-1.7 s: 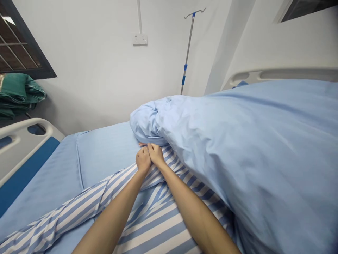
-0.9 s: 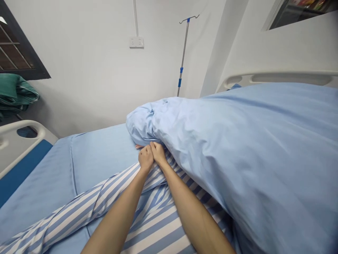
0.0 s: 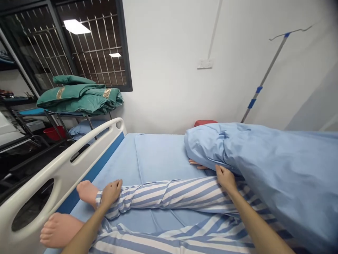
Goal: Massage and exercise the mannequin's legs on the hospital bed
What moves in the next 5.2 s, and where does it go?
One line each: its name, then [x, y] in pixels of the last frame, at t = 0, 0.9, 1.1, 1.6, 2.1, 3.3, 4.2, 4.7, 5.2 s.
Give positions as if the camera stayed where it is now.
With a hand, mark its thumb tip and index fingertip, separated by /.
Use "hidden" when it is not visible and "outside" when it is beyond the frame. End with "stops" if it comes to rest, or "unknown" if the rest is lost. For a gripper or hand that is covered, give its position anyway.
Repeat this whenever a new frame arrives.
left hand: [121, 181]/[121, 186] [104, 171]/[107, 179] [106, 171]/[108, 180] [119, 178]/[123, 183] [125, 172]/[127, 180] [141, 172]/[143, 181] [153, 171]/[154, 180] [153, 171]/[154, 179] [160, 168]/[163, 176]
right hand: [216, 166]/[216, 172] [111, 180]/[109, 189] [116, 178]/[114, 188] [121, 169]/[122, 179] [131, 173]/[130, 182] [145, 170]/[144, 179] [157, 169]/[156, 177] [157, 170]/[155, 178] [163, 169]/[158, 175]

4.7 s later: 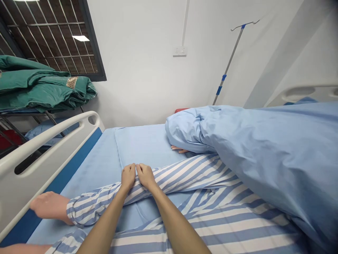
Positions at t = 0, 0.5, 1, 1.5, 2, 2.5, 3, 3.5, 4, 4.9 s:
left hand: [135, 164]/[136, 172] [142, 159]/[145, 167] [146, 161]/[148, 170] [156, 153]/[158, 162] [158, 157]/[162, 165] [173, 147]/[174, 156] [169, 156]/[174, 164] [172, 156]/[174, 162] [185, 152]/[191, 161] [194, 139]/[196, 149]
right hand: [138, 162]/[137, 171] [144, 160]/[140, 167] [150, 157]/[149, 167] [161, 153]/[159, 161] [159, 153]/[159, 162] [174, 151]/[168, 157] [172, 151]/[174, 158] [176, 153]/[178, 162] [191, 149]/[187, 157] [198, 145]/[193, 154]

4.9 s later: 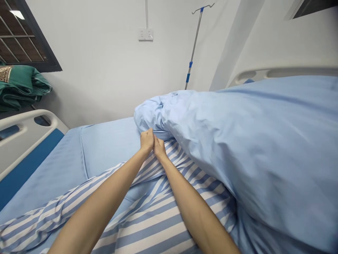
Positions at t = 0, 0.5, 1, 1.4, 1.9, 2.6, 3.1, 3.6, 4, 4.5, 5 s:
left hand: [151, 129]/[154, 138] [152, 137]/[158, 144] [144, 142]/[147, 152] [39, 180]/[42, 195] [30, 195]/[33, 208] [20, 189]/[25, 204] [29, 195]/[42, 201] [34, 195]/[51, 196] [34, 185]/[40, 196] [39, 191]/[54, 193] [51, 189]/[61, 194]
right hand: [155, 135]/[152, 144] [154, 134]/[153, 142] [157, 135]/[159, 143] [156, 136]/[158, 143] [126, 143]/[132, 150] [25, 193]/[28, 206] [37, 186]/[41, 197] [31, 193]/[35, 205] [36, 187]/[40, 200] [43, 186]/[45, 197] [48, 187]/[52, 197]

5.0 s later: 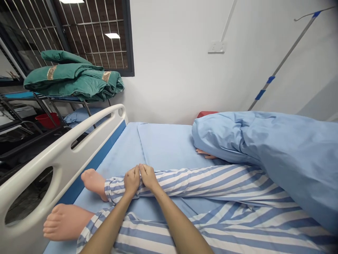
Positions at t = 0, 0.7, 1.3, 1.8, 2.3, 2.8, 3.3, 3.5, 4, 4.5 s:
left hand: [137, 166]/[140, 174] [143, 164]/[147, 172] [147, 161]/[149, 170] [153, 159]/[156, 169] [156, 160]/[160, 168] [169, 153]/[172, 163] [166, 158]/[171, 168] [168, 159]/[172, 168] [178, 153]/[178, 164] [173, 159]/[175, 169]
right hand: [140, 165]/[139, 174] [147, 160]/[145, 169] [152, 161]/[150, 170] [159, 158]/[158, 166] [161, 156]/[160, 166] [170, 157]/[165, 163] [162, 155]/[160, 162] [106, 165]/[109, 177] [151, 159]/[145, 163] [126, 167]/[124, 170]

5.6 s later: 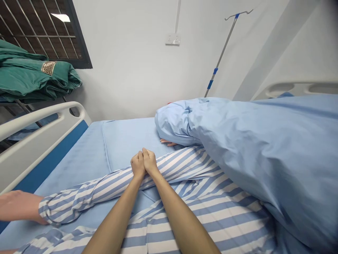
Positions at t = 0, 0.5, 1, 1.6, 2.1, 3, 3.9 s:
left hand: [141, 152]/[144, 161] [143, 153]/[147, 161] [150, 146]/[152, 154] [152, 147]/[158, 155] [159, 139]/[162, 148] [164, 144]/[168, 151] [173, 141]/[177, 149]
right hand: [144, 149]/[142, 158] [146, 151]/[146, 160] [156, 146]/[155, 154] [154, 145]/[154, 154] [165, 143]/[161, 151] [168, 144]/[165, 151] [175, 140]/[172, 145]

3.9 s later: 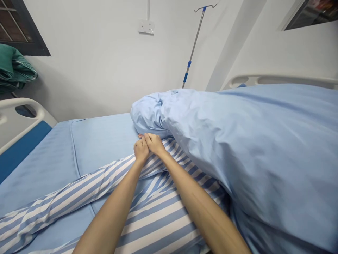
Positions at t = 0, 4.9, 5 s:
left hand: [144, 136]/[150, 143] outside outside
right hand: [145, 135]/[143, 140] [99, 241]/[107, 245] [99, 241]/[107, 246]

